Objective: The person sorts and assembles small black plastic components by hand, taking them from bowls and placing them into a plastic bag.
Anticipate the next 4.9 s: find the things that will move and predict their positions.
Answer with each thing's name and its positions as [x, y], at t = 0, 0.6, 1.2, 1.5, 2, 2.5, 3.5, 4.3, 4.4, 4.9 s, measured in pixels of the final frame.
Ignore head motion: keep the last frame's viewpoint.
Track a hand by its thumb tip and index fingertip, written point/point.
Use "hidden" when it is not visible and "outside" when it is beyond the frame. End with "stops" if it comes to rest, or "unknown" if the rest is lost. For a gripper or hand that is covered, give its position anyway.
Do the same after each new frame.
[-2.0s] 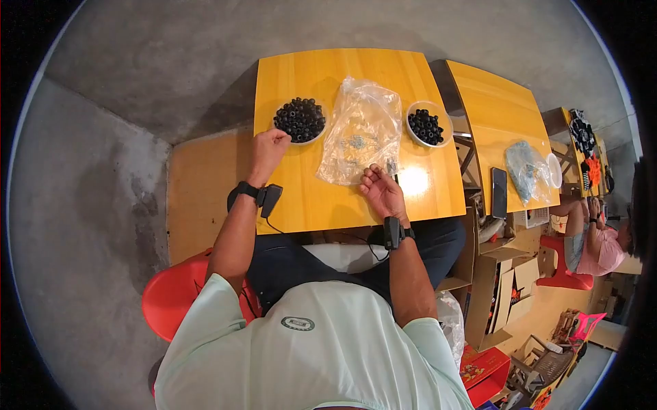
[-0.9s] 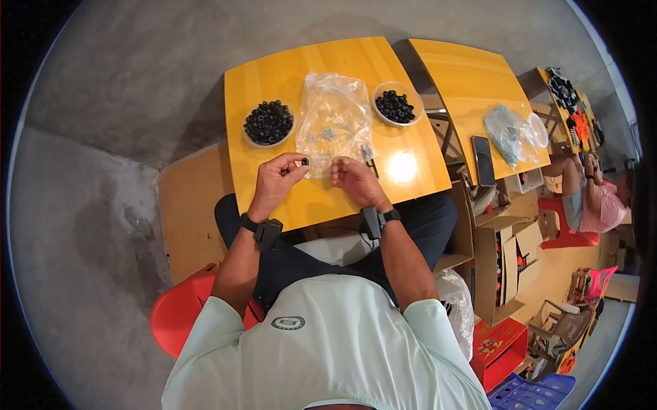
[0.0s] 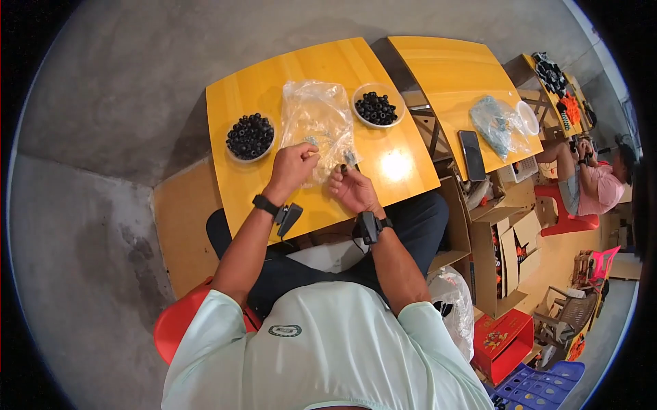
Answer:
left hand: [318, 156]/[317, 152] [332, 146]/[328, 142] [317, 137]/[319, 136] [320, 134]/[323, 134] [325, 138]/[325, 134] [325, 142]/[323, 141] [335, 167]/[338, 165] [333, 171]/[336, 165] stops

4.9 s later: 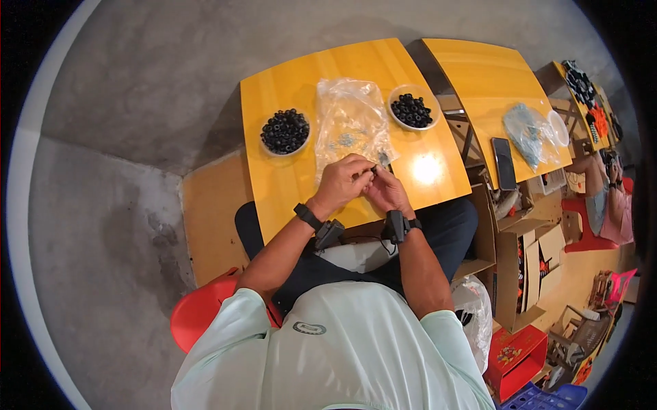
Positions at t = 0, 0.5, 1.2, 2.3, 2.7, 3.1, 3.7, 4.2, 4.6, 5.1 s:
small black plastic cap: hidden hidden hidden [320, 185] [322, 186] [357, 165] [367, 164] stops
left hand: [366, 173]/[370, 167] [273, 141]/[272, 140] [279, 136]/[281, 129] [318, 188]/[319, 183] [321, 189]/[322, 185] [356, 170]/[357, 167] [363, 164]/[364, 162] stops

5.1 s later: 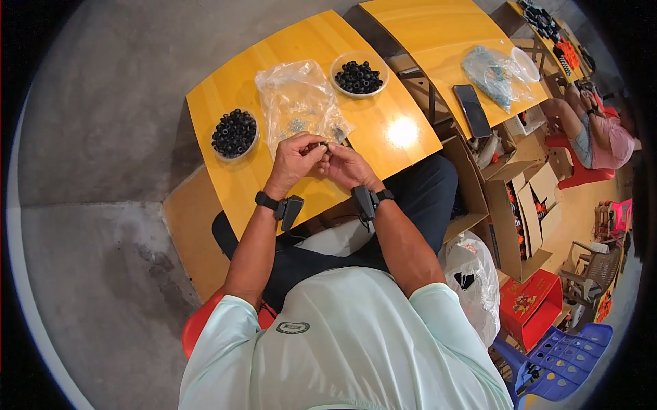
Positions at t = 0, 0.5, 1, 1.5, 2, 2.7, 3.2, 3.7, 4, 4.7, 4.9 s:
small black plastic ring: [324, 146] [325, 147] hidden hidden hidden [325, 184] [323, 186] hidden hidden hidden hidden
small black plastic cap: [323, 145] [324, 145] hidden hidden hidden [325, 183] hidden hidden hidden hidden hidden
left hand: [322, 148]/[324, 145] [324, 151]/[323, 147] [323, 153]/[320, 150] [325, 150]/[324, 149] [327, 153]/[335, 159] [329, 196]/[324, 174] [326, 194]/[322, 185] [322, 196]/[323, 188] [325, 185]/[328, 181] [318, 185]/[323, 189] [318, 176]/[326, 179]
right hand: [332, 144]/[325, 150] [331, 145]/[326, 154] [326, 146]/[322, 157] [329, 146]/[324, 154] [319, 167]/[314, 177] [331, 176]/[320, 185] [331, 180]/[320, 191] [330, 180]/[320, 193] [318, 191]/[311, 200] [310, 198]/[303, 203] [317, 184]/[308, 193]

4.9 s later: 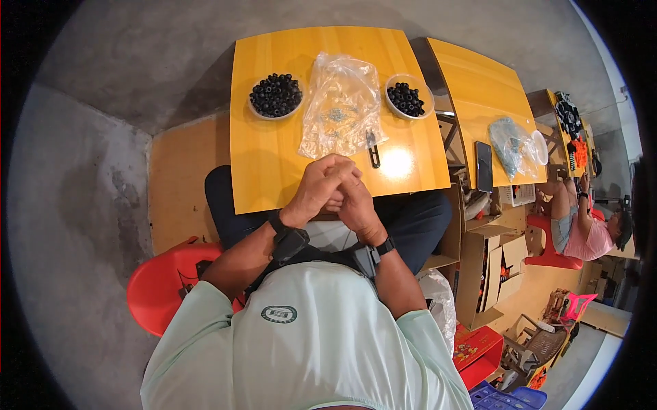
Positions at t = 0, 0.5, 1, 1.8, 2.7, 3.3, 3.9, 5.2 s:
small black plastic ring: hidden [356, 178] [413, 181] hidden hidden hidden hidden hidden
small black plastic cap: hidden [356, 177] [413, 180] hidden hidden hidden hidden hidden
left hand: [347, 166]/[350, 172] [309, 168]/[305, 170] [310, 168]/[306, 172] [307, 169]/[303, 171] [311, 169]/[306, 173] [288, 143]/[287, 145] [269, 108]/[272, 100] [282, 129]/[280, 130]
right hand: [340, 174]/[328, 178] [364, 172]/[352, 179] [423, 180]/[411, 178] [469, 244]/[465, 240] [359, 154]/[352, 157] [357, 153]/[346, 152] stops

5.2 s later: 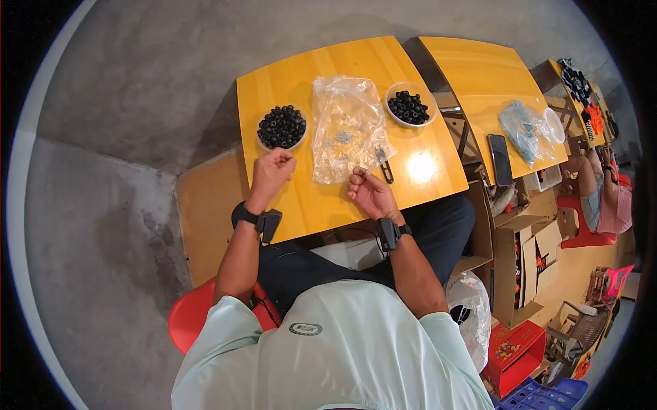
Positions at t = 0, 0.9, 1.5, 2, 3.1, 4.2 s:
small black plastic ring: hidden hidden hidden [333, 173] [353, 176] [359, 174]
left hand: [294, 160]/[293, 161] [280, 144]/[281, 138] [277, 145]/[278, 141] [331, 177]/[329, 173] [353, 180]/[358, 175] [327, 194]/[325, 183]

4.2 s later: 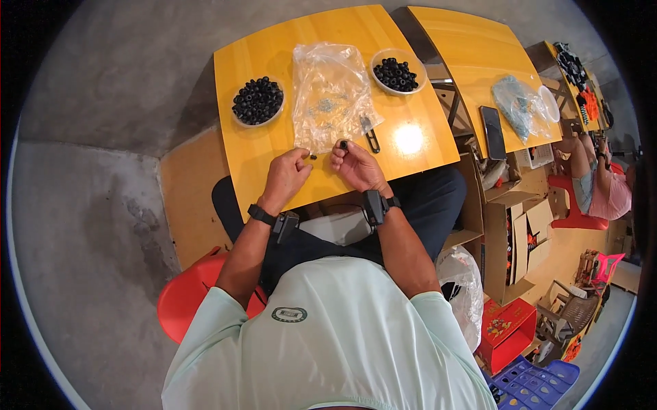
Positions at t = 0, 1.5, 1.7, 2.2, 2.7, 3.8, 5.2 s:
left hand: [309, 167]/[307, 155] [337, 103]/[336, 98] [334, 95]/[332, 95] [330, 97]/[329, 96] [332, 85]/[331, 81] [334, 141]/[336, 134] [309, 142]/[309, 136]

